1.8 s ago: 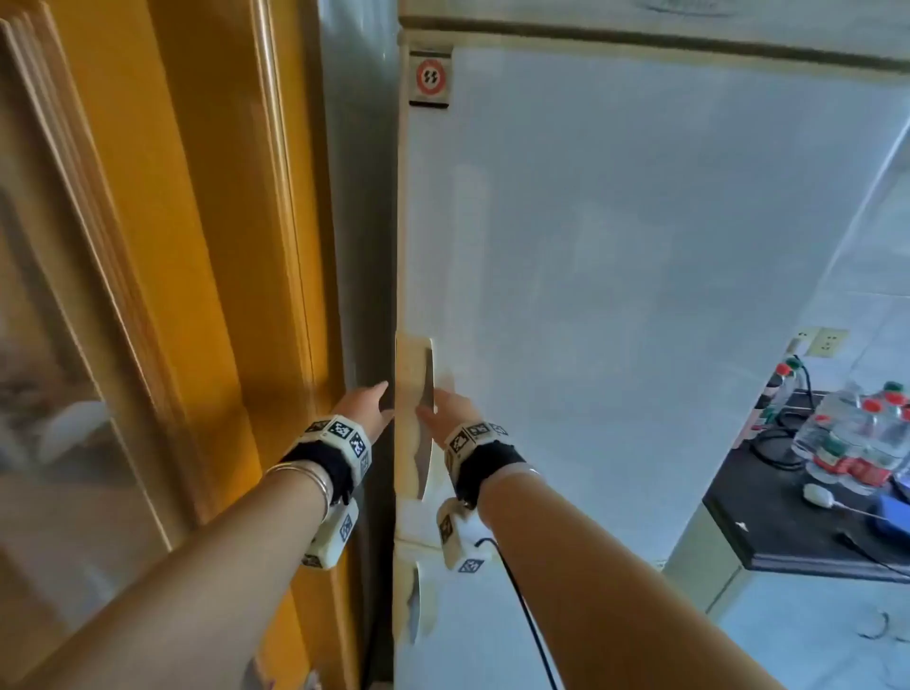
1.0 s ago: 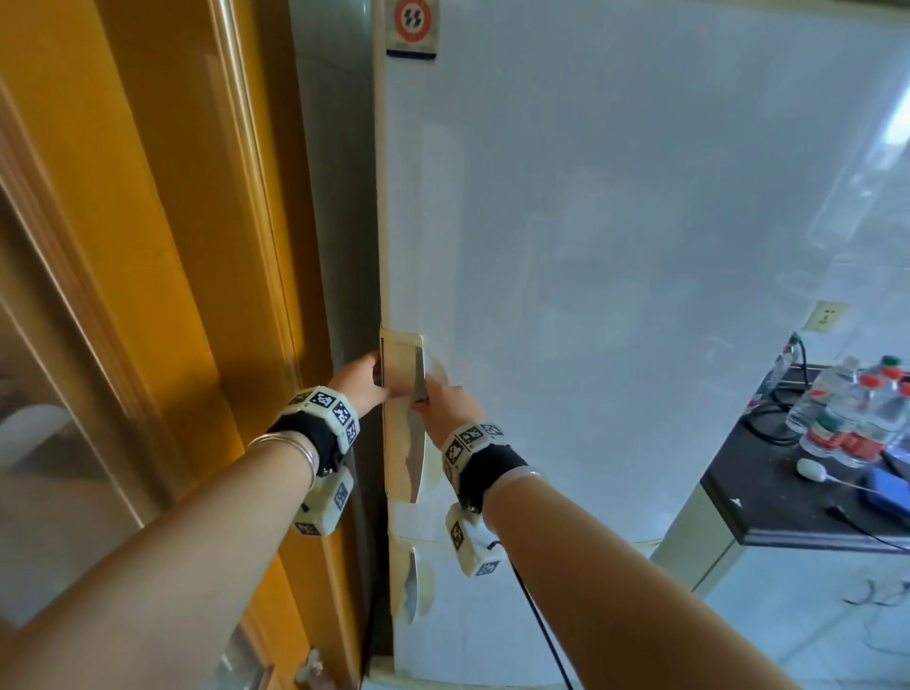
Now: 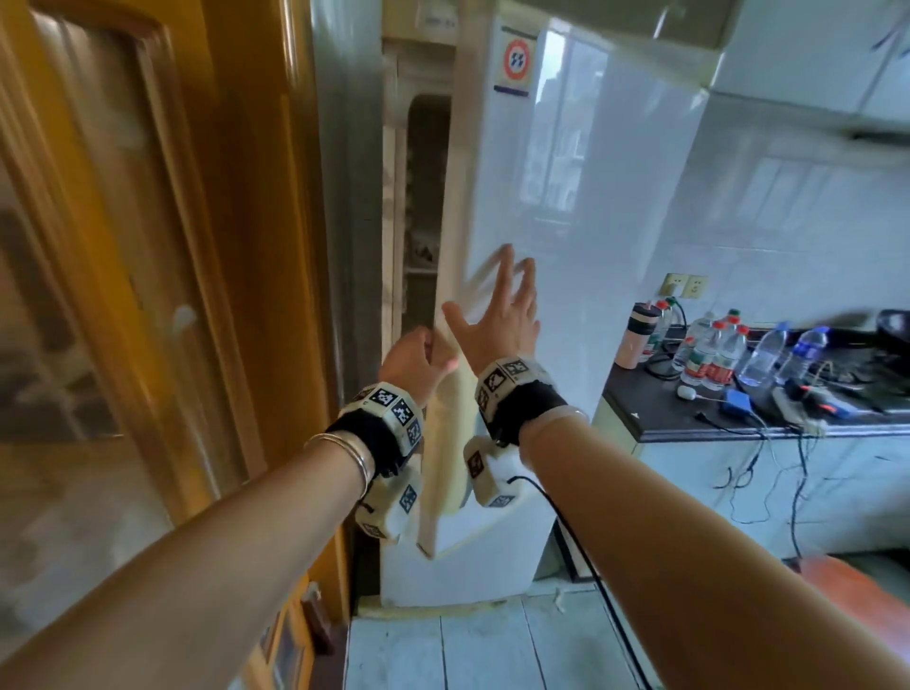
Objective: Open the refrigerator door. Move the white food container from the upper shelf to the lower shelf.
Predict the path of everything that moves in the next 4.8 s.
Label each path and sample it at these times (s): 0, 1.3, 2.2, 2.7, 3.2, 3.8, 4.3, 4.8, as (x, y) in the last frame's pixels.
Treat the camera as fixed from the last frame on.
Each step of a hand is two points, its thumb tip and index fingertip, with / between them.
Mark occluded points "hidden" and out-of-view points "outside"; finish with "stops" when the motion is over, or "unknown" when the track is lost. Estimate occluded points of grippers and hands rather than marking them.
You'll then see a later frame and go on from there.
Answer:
white refrigerator door: (547, 285) (730, 347) (680, 276) stops
left hand: (458, 359)/(443, 347) (677, 476)/(659, 455) (482, 411)/(480, 395) (464, 347)/(463, 340) (464, 239)/(459, 235) (438, 231)/(431, 231) stops
right hand: (448, 304)/(509, 246) outside (543, 411)/(551, 386) (493, 358)/(503, 348) (491, 249)/(495, 246) (480, 242)/(494, 238) (473, 238)/(492, 234) (480, 238)/(502, 237)

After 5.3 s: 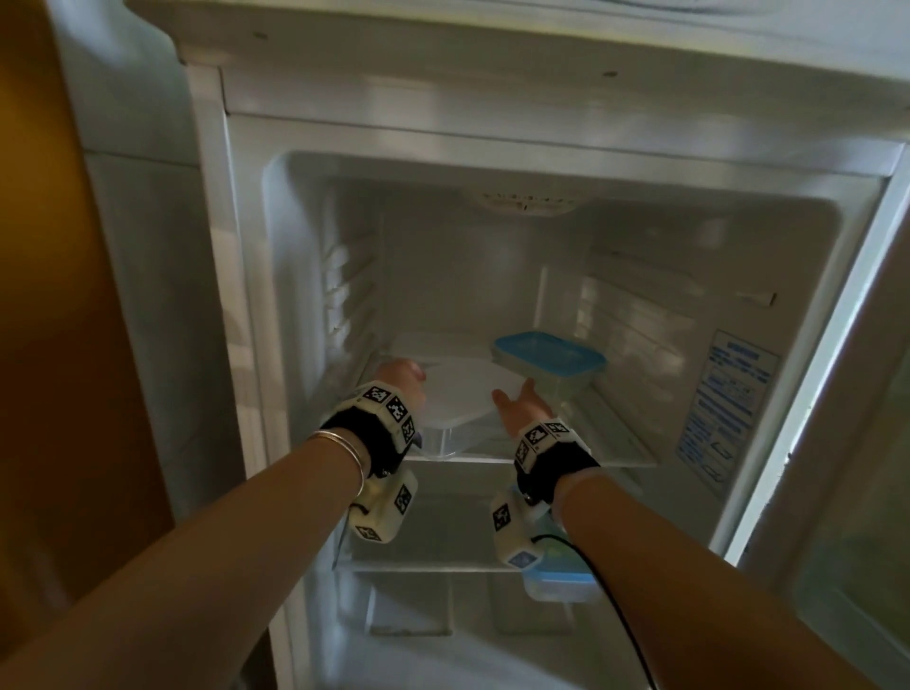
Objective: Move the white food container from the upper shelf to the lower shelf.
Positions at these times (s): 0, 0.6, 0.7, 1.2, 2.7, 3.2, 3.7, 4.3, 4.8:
white food container with label: (458, 403) (469, 420) (471, 422) (474, 442) (426, 534) (412, 512) (411, 512) (396, 506) (391, 508)
left hand: (409, 386)/(414, 373) (425, 394)/(411, 409) (430, 396)/(415, 415) (437, 430)/(422, 420) (385, 538)/(375, 527) (377, 511)/(365, 494) (401, 549)/(387, 508) (380, 534)/(374, 501) (372, 526)/(382, 498)
right hand: (497, 388)/(536, 378) (509, 396)/(534, 403) (509, 403)/(531, 407) (513, 441)/(515, 430) (465, 536)/(470, 507) (440, 512)/(459, 485) (419, 559)/(455, 499) (405, 539)/(441, 487) (432, 524)/(457, 490)

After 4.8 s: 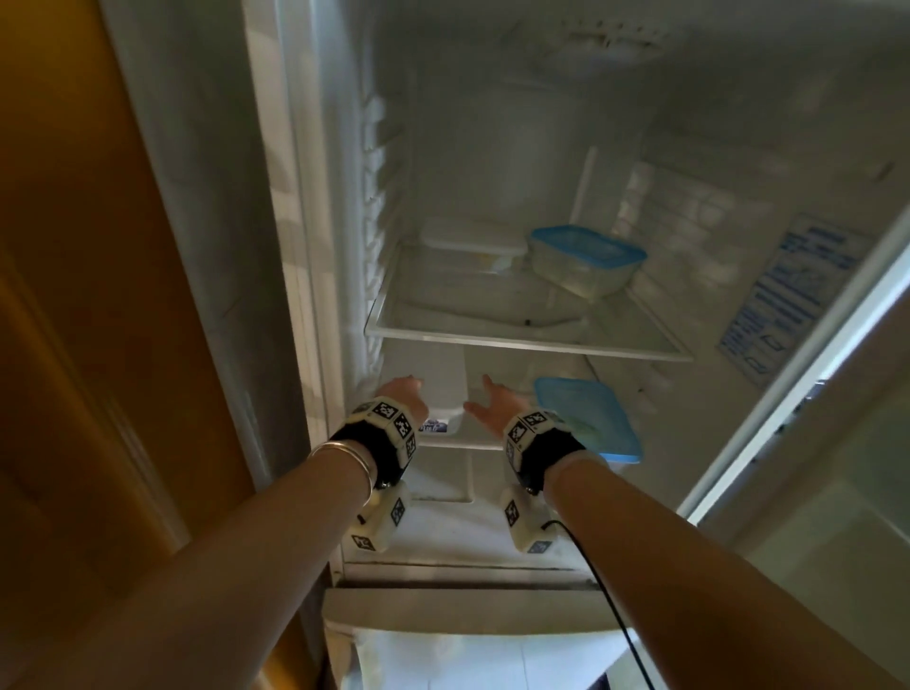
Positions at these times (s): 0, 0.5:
white food container with label: (427, 387) (447, 414)
left hand: (408, 402)/(415, 379) (463, 353)/(461, 341)
right hand: (464, 404)/(487, 376) (480, 374)/(501, 360)

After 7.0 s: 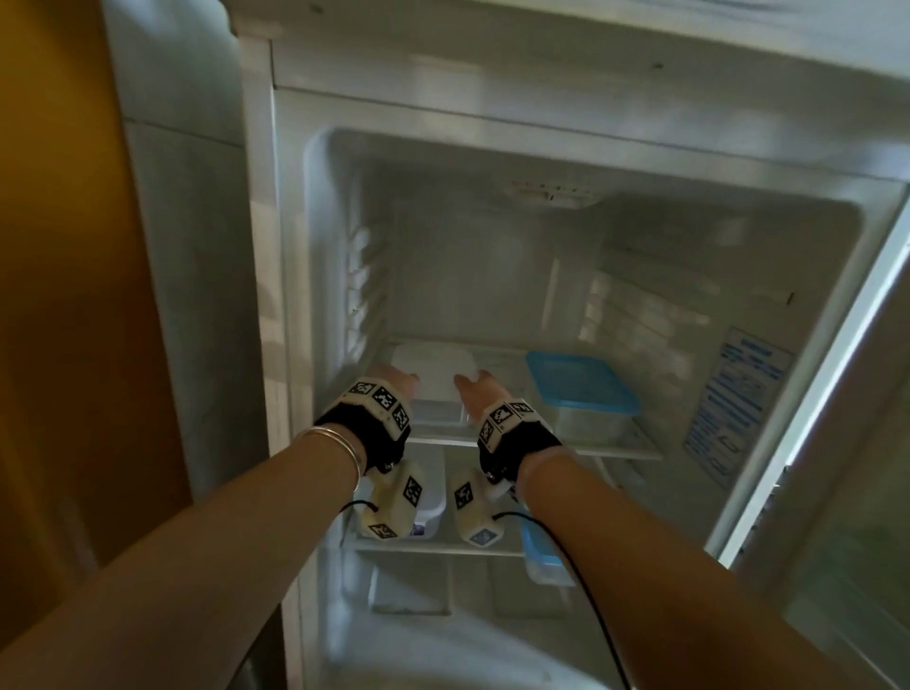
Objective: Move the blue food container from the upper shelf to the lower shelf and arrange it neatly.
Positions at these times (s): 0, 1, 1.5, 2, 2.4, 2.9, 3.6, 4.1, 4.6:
plain white food container: (434, 378) (416, 482) (413, 551) (420, 496) (418, 467) (409, 460) stops
left hand: (410, 378)/(396, 382) (377, 490)/(344, 473) (366, 562)/(336, 547) (382, 505)/(366, 479) (381, 476)/(367, 453) (377, 462)/(372, 449) (381, 467)/(375, 452) (406, 463)/(397, 457) (476, 437)/(474, 441)
right hand: (456, 376)/(473, 381) (451, 489)/(462, 460) (450, 552)/(456, 524) (454, 504)/(461, 485) (448, 471)/(463, 454) (435, 460)/(447, 446) (431, 468)/(450, 448) (445, 468)/(462, 453) (512, 458)/(517, 443)

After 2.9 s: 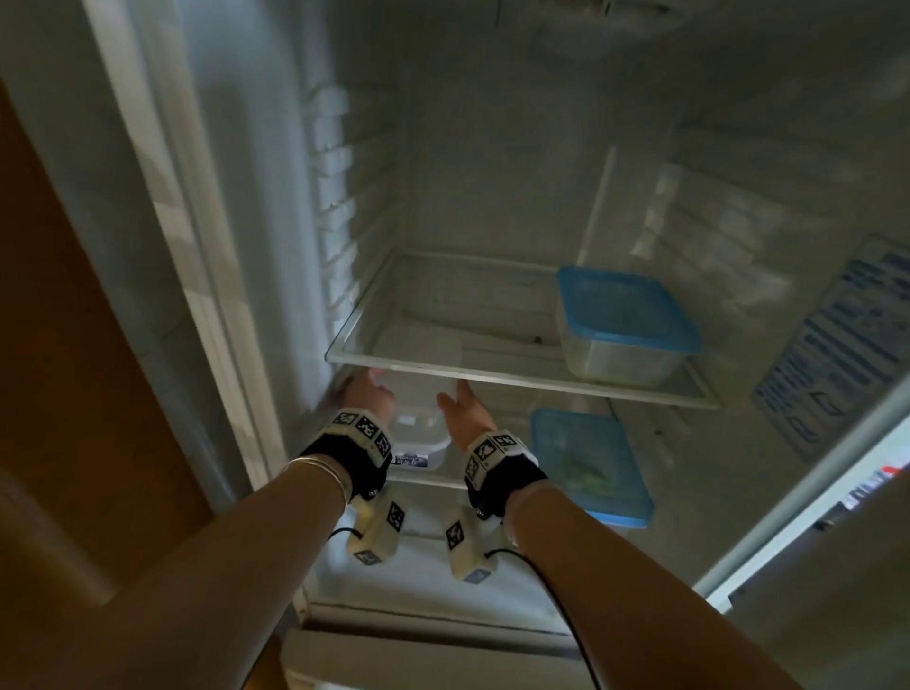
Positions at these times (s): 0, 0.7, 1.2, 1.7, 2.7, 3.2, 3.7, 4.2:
blue-lidded food container: (624, 326) (624, 326) (624, 326) (624, 326) (614, 318) (595, 318) (521, 420) (480, 467)
left hand: (375, 390)/(372, 373) (379, 396)/(375, 377) (404, 394)/(398, 385) (477, 373)/(479, 375) (585, 306)/(563, 338) (560, 307)/(544, 333) (474, 408)/(468, 424) (429, 463)/(426, 470)
right hand: (440, 391)/(458, 375) (433, 400)/(460, 378) (448, 402)/(472, 384) (519, 404)/(530, 382) (673, 311)/(672, 312) (667, 315)/(659, 309) (594, 427)/(603, 407) (536, 483)/(547, 460)

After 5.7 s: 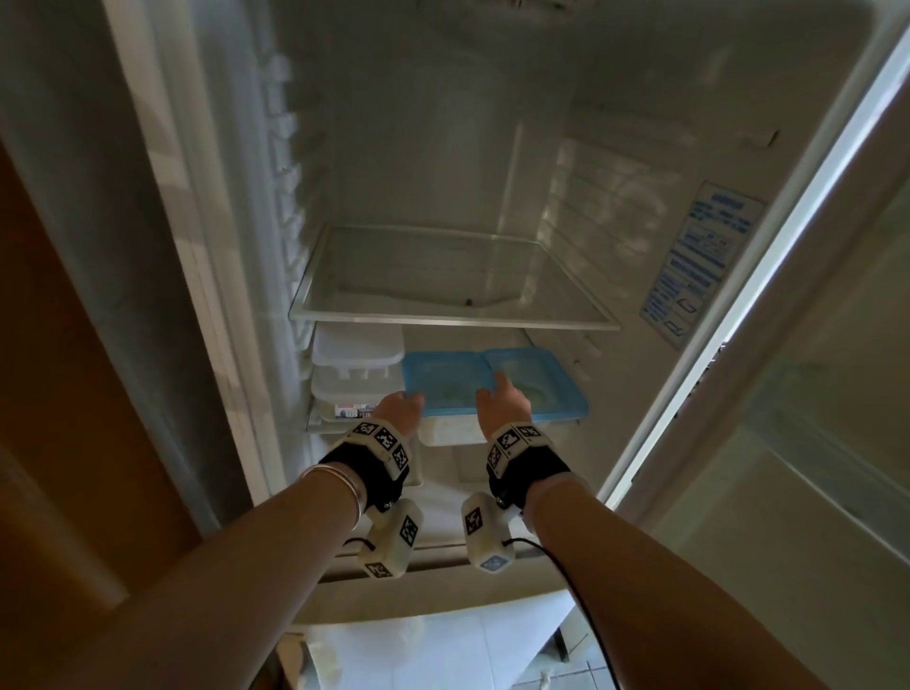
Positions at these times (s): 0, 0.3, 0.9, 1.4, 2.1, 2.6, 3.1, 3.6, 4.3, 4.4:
blue-lidded food container: (448, 394) (445, 390) (448, 396) (448, 381) (446, 372) stops
left hand: (415, 396)/(412, 411) (413, 386)/(412, 406) (439, 409)/(414, 395) (433, 410)/(422, 386) (392, 393)/(393, 371) (376, 399)/(387, 385) (379, 396)/(388, 383) (388, 396)/(395, 379) (465, 396)/(455, 372) (464, 395)/(457, 373)
right hand: (485, 387)/(498, 372) (475, 387)/(481, 375) (451, 408)/(466, 381) (444, 417)/(458, 369) (442, 405)/(451, 361) (442, 400)/(444, 364) (449, 400)/(446, 368) (465, 383)/(466, 355) (547, 421)/(525, 382) (535, 415)/(521, 379)

